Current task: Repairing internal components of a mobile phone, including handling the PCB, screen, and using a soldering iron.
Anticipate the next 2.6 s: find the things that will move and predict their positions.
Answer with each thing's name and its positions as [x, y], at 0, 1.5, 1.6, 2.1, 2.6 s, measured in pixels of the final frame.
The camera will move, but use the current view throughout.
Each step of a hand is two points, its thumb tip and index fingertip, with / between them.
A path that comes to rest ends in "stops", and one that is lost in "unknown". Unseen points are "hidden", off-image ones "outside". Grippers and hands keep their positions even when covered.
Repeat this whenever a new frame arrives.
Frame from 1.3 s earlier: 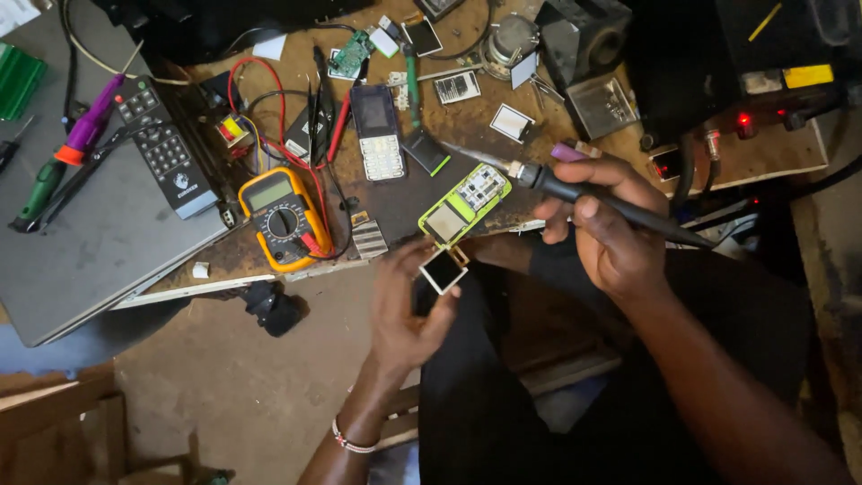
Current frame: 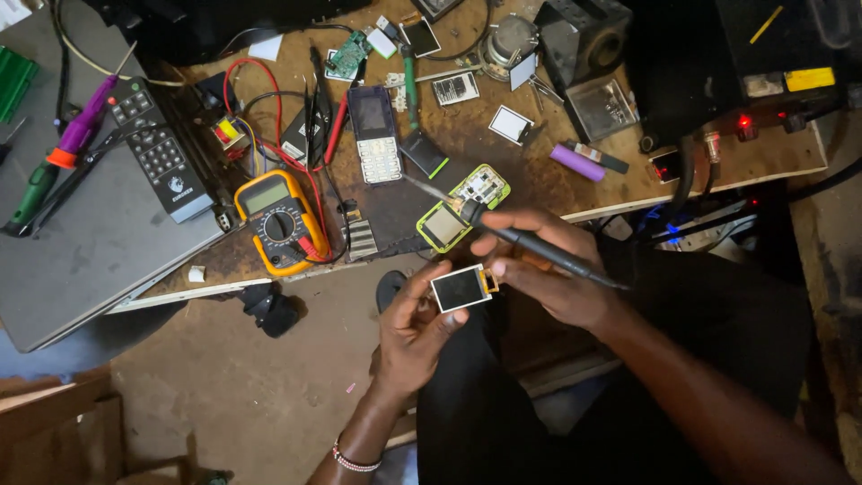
small white-framed phone LCD screen: [461, 288] [462, 286] [462, 287] [478, 299] [462, 291]
black-handled soldering iron: [516, 236] [514, 240] [514, 239] [512, 247] [505, 253]
left hand: [461, 314]/[439, 265] [465, 312]/[445, 263] [469, 312]/[447, 264] [486, 330]/[478, 288] [458, 303]/[494, 306]
right hand: [495, 269]/[489, 218] [495, 263]/[487, 224] [495, 263]/[487, 224] [491, 265]/[480, 231] [487, 277]/[477, 240]

